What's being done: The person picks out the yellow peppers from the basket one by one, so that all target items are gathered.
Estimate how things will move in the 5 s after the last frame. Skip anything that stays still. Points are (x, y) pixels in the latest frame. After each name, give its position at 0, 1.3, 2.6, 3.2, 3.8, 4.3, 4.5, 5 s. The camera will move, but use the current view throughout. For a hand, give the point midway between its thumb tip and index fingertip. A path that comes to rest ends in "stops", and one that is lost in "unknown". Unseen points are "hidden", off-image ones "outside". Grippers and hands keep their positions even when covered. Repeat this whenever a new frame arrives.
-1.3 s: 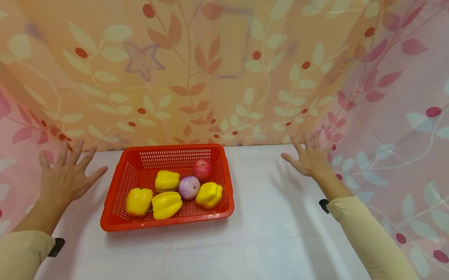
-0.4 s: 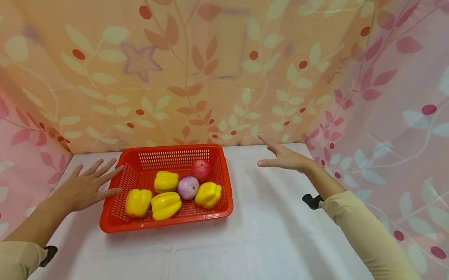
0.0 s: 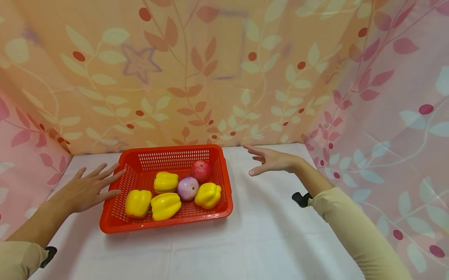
yellow bell pepper: (208, 196) (208, 196) (207, 198) (207, 199) (206, 196) (200, 183) (202, 177) (225, 154)
right hand: (245, 158) (204, 173) (199, 193) (200, 196) (199, 192) (194, 180) (197, 173) (222, 150)

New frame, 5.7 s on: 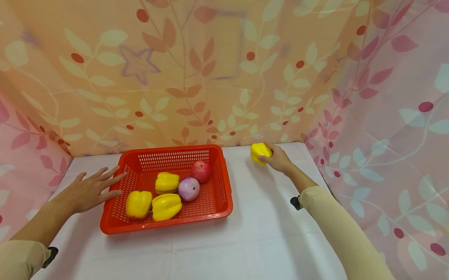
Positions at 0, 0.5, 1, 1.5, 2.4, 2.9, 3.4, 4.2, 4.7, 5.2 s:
yellow bell pepper: (262, 153) (279, 158) (282, 163) stops
right hand: (261, 149) (281, 155) (284, 161) (286, 164) (271, 148) (243, 144) (210, 161) (169, 191) (158, 199) (153, 207)

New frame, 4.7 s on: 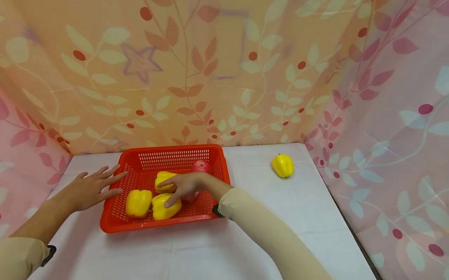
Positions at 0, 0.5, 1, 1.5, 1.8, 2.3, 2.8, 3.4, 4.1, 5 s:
yellow bell pepper: (166, 207) (165, 207) (165, 207) (165, 207) (167, 204) (179, 190) (199, 169) (231, 148) (252, 157) (257, 165)
right hand: (159, 198) (154, 206) (153, 206) (153, 206) (156, 202) (171, 188) (194, 166) (229, 145) (249, 154) (255, 163)

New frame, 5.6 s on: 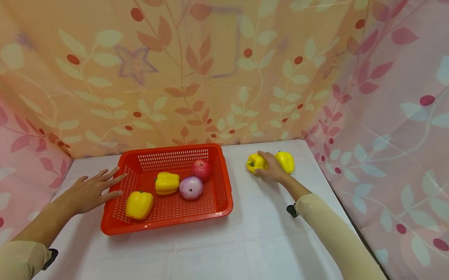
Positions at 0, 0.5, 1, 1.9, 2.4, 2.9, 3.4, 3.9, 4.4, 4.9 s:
right hand: (256, 162) (250, 150) (231, 143) (199, 151) (178, 164) (164, 174) (158, 177) (157, 180) (158, 184) (159, 184)

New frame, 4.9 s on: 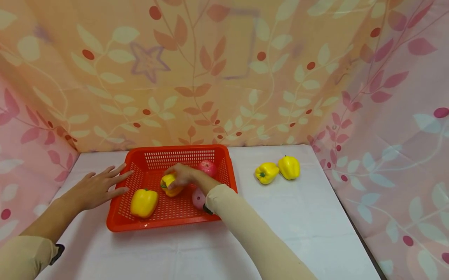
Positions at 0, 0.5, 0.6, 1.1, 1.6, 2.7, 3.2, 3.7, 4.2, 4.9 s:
yellow bell pepper: (173, 184) (174, 182) (174, 181) (181, 170) (205, 161) (267, 172) (285, 180) (294, 185) stops
right hand: (165, 183) (166, 179) (167, 178) (175, 167) (200, 157) (266, 170) (285, 178) (293, 183) stops

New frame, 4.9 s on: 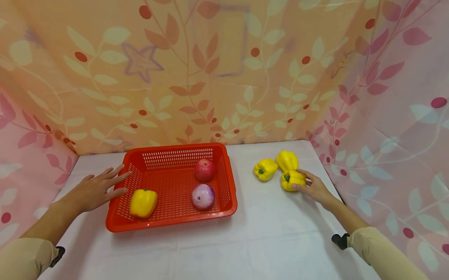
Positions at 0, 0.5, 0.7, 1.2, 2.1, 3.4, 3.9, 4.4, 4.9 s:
right hand: (295, 178) (297, 165) (292, 156) (264, 146) (210, 151) (149, 194) (138, 203) (132, 204) (134, 203)

